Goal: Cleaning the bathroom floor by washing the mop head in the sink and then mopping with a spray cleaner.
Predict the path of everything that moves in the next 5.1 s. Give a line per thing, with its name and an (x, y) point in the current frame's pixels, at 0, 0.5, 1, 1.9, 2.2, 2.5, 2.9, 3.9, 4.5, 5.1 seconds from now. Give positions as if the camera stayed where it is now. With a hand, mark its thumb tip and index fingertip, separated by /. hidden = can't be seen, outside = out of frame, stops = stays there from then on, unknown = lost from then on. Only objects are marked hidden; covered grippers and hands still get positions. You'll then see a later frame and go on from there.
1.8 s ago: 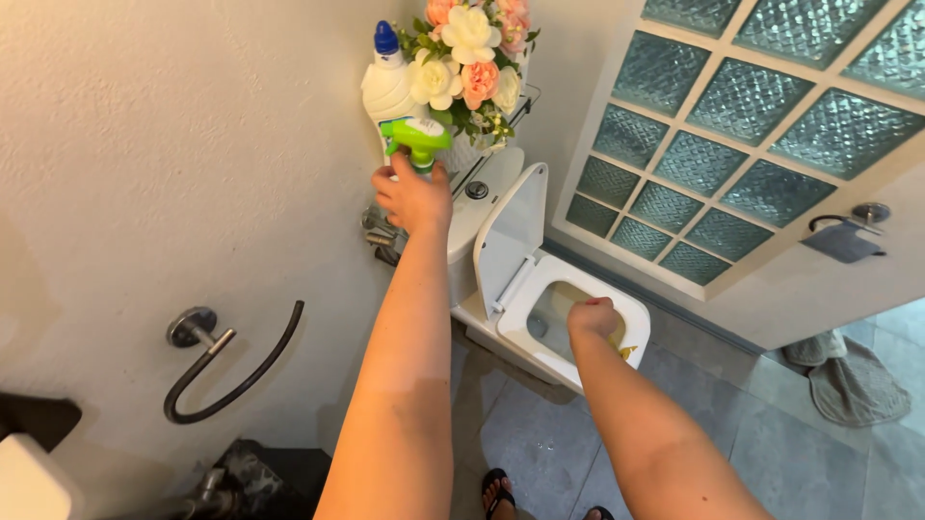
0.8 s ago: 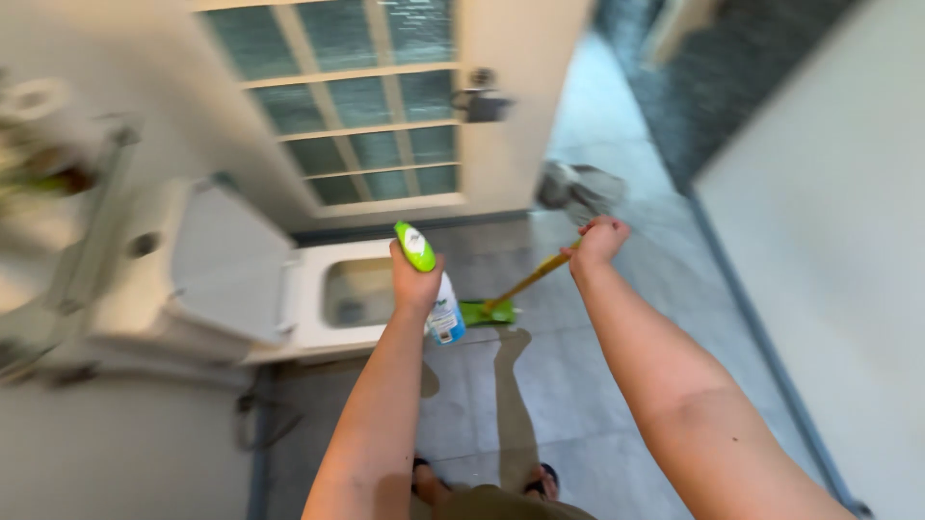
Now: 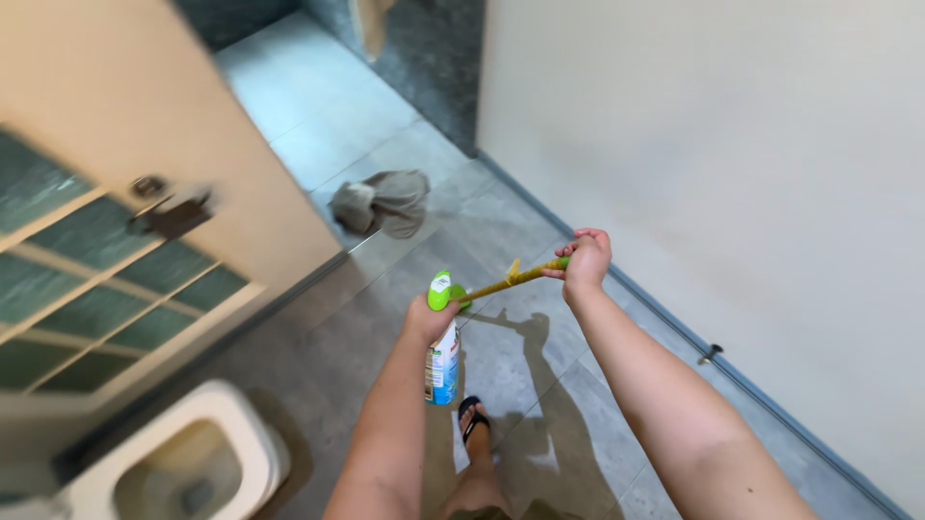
spray bottle with green trigger: (441, 347) (480, 295) (508, 307) (497, 361) (495, 370) (492, 369) (471, 367) (435, 345) (467, 337) (454, 317)
green flat mop with yellow handle: (494, 287) (542, 247) (558, 251) (537, 286) (527, 288) (508, 296) (463, 293) (407, 235) (470, 247) (441, 216)
left hand: (457, 303)/(448, 293) (494, 256)/(484, 254) (525, 268)/(507, 270) (486, 316)/(464, 319) (488, 320)/(471, 322) (486, 326)/(468, 324) (466, 328)/(442, 324) (423, 313)/(406, 319) (467, 303)/(447, 299) (456, 290)/(436, 288)
right hand: (580, 243)/(578, 232) (615, 201)/(609, 193) (605, 205)/(596, 203) (595, 271)/(606, 266) (599, 273)/(607, 263) (578, 295)/(584, 285) (539, 319)/(530, 321) (483, 256)/(466, 247) (534, 268)/(523, 253) (486, 246)/(480, 246)

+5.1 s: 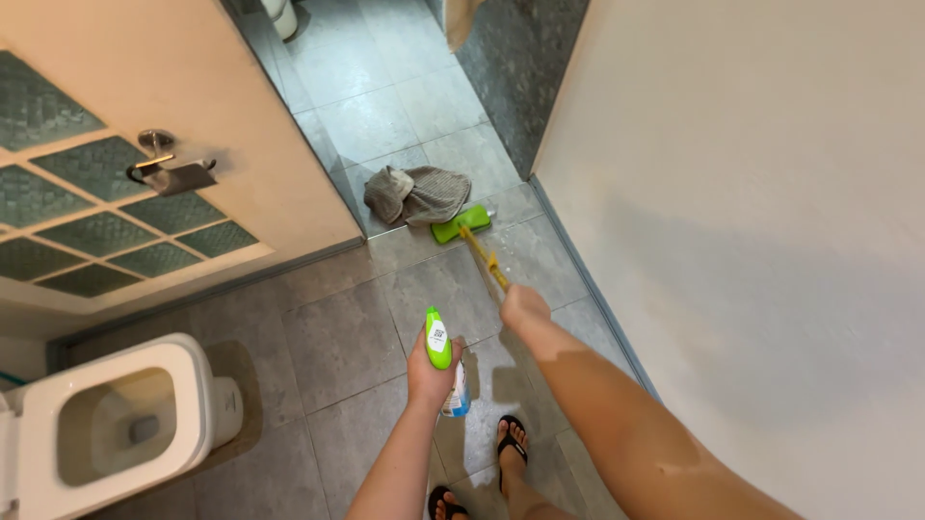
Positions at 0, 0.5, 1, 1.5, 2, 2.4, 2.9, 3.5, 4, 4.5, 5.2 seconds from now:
spray bottle with green trigger: (448, 370) (460, 352) (495, 376) (509, 383) (536, 352) (535, 346) (544, 360) (544, 387) (539, 354) (538, 366) (561, 365)
green flat mop with yellow handle: (478, 250) (496, 226) (547, 296) (553, 304) (555, 259) (548, 215) (581, 265) (573, 270) (559, 210) (571, 253) (588, 259)
left hand: (460, 343)/(441, 330) (469, 327)/(454, 318) (508, 350)/(487, 326) (524, 359)/(502, 332) (546, 325)/(517, 304) (545, 322)/(529, 320) (555, 338)/(529, 318) (556, 362)/(528, 342) (546, 329)/(527, 324) (550, 342)/(532, 332) (574, 347)/(549, 321)
right hand: (513, 299)/(507, 294) (546, 270)/(543, 266) (617, 349)/(593, 334) (591, 342)/(594, 334) (596, 306)/(593, 300) (596, 254)/(592, 251) (642, 321)/(624, 307) (610, 323)/(605, 314) (606, 250)/(598, 239) (606, 283)/(607, 292) (628, 313)/(618, 304)

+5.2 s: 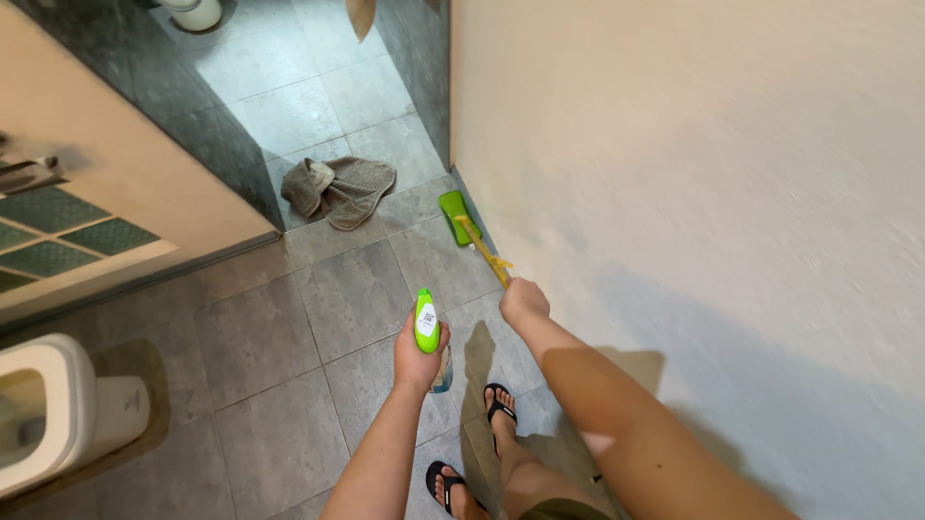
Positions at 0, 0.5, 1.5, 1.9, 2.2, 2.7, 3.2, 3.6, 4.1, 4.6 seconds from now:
spray bottle with green trigger: (435, 345) (428, 331) (436, 488) outside outside outside outside outside outside outside
green flat mop with yellow handle: (476, 241) (474, 209) (520, 351) (543, 394) (521, 418) (455, 391) (404, 370) (377, 367) (330, 423) (319, 357)
left hand: (447, 326)/(425, 302) (436, 308)/(409, 290) (450, 435)/(431, 421) (458, 471)/(431, 460) (469, 497)/(441, 486) (430, 496)/(405, 481) (371, 482)/(344, 458) (362, 479)/(339, 466) (337, 498)/(309, 484) (329, 511)/(301, 494)
right hand: (513, 293)/(506, 284) (517, 242)/(516, 239) (594, 421)/(582, 401) (613, 463)/(606, 435) (604, 483)/(586, 447) (524, 451)/(510, 428) (446, 448)/(441, 421) (432, 434)/(429, 416) (395, 505)/(386, 474) (379, 413)/(371, 386)

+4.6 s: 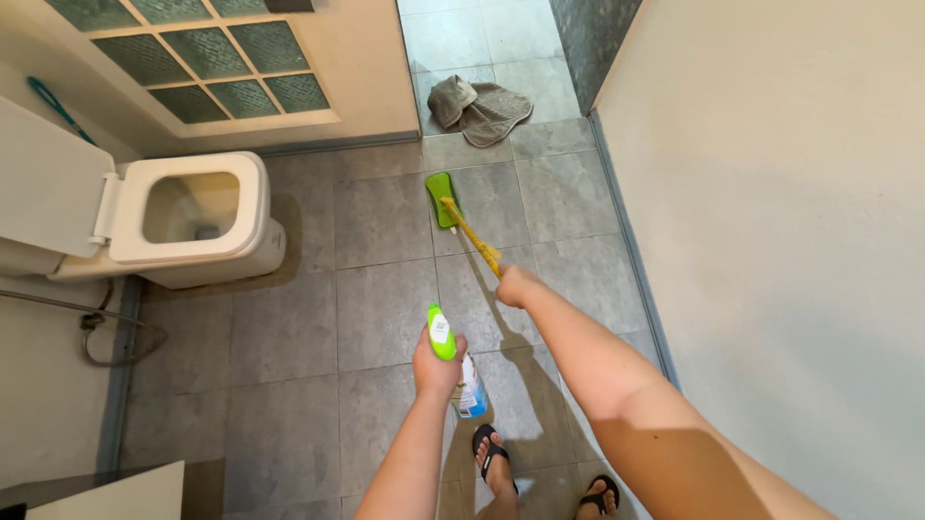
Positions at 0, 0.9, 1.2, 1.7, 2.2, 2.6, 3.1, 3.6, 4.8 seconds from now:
spray bottle with green trigger: (461, 370) (524, 424) (571, 441) (589, 434) (574, 352) (586, 323) (600, 319) (613, 285) (600, 266)
green flat mop with yellow handle: (464, 227) (517, 312) (594, 339) (626, 329) (623, 252) (640, 257) (639, 237) (628, 204) (581, 196)
left hand: (463, 337)/(439, 321) (531, 389)/(504, 369) (586, 407)/(558, 379) (605, 405)/(578, 376) (593, 332)/(574, 307) (606, 306)/(590, 279) (620, 302)/(602, 273) (628, 268)/(606, 242) (609, 247)/(580, 232)
right hand: (504, 288)/(498, 267) (586, 376)/(580, 350) (670, 422)/(670, 392) (671, 405)/(659, 375) (655, 318)/(652, 302) (696, 338)/(700, 321) (675, 293)/(668, 288) (662, 266)/(654, 258) (632, 262)/(621, 250)

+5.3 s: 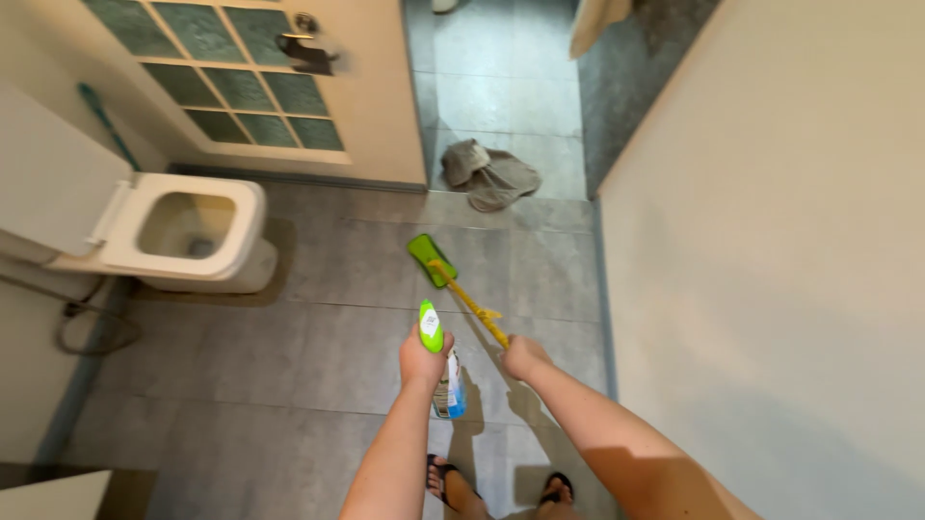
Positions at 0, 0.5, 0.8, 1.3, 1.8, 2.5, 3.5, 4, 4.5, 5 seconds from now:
spray bottle with green trigger: (445, 367) (411, 346) (406, 333) (395, 308) (400, 288) (324, 299) (284, 325) (354, 354) (382, 357) (355, 326)
green flat mop with yellow handle: (455, 289) (434, 260) (426, 227) (411, 196) (384, 197) (336, 203) (307, 228) (354, 272) (397, 281) (358, 233)
left hand: (449, 334)/(431, 328) (415, 310)/(398, 304) (402, 297)/(386, 298) (389, 275)/(372, 277) (394, 258)/(376, 262) (322, 269)/(308, 273) (279, 295)/(264, 297) (343, 323)/(328, 326) (375, 325)/(351, 321) (352, 296)/(334, 292)
right hand: (502, 354)/(507, 342) (480, 319)/(484, 313) (480, 282)/(479, 275) (479, 244)/(466, 236) (442, 229)/(440, 232) (393, 248)/(391, 245) (366, 270)/(360, 260) (422, 285)/(444, 294) (459, 311)/(451, 304) (404, 282)/(400, 272)

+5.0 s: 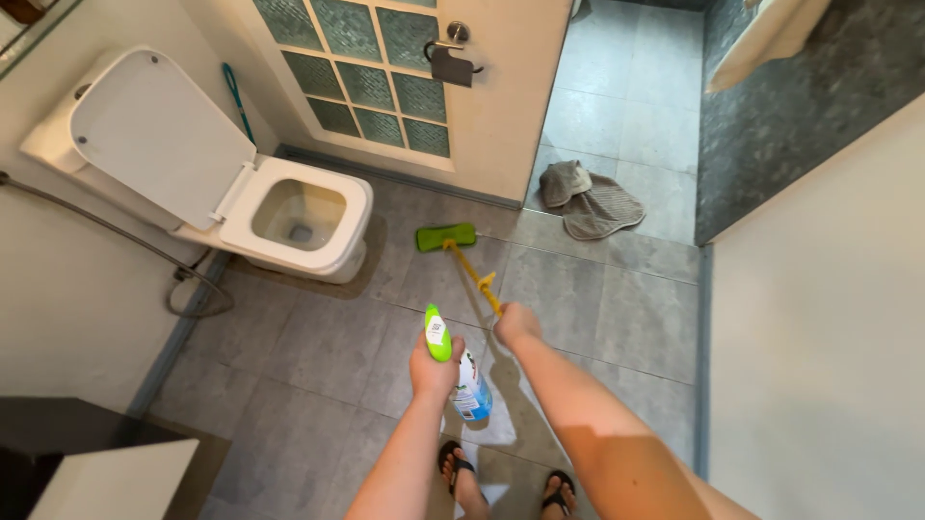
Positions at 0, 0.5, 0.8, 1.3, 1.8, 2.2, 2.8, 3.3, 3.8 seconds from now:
spray bottle with green trigger: (460, 371) (454, 357) (480, 338) (500, 288) (505, 231) (478, 191) (492, 138) (500, 110) (500, 104)
green flat mop with yellow handle: (464, 263) (490, 262) (506, 263) (501, 213) (470, 173) (460, 154) (480, 118) (494, 106) (496, 108)
left hand: (462, 340)/(442, 329) (459, 325)/(443, 318) (487, 308)/(468, 295) (499, 261)/(473, 254) (500, 209)/(476, 207) (469, 164)/(442, 167) (475, 115)/(452, 124) (478, 85)/(462, 98) (481, 76)/(463, 90)
right hand: (504, 323)/(499, 310) (569, 316)/(556, 305) (585, 310)/(572, 300) (577, 248)/(564, 243) (531, 207)/(531, 201) (522, 155)/(526, 155) (555, 124)/(566, 122) (569, 105)/(572, 106) (562, 111)/(566, 110)

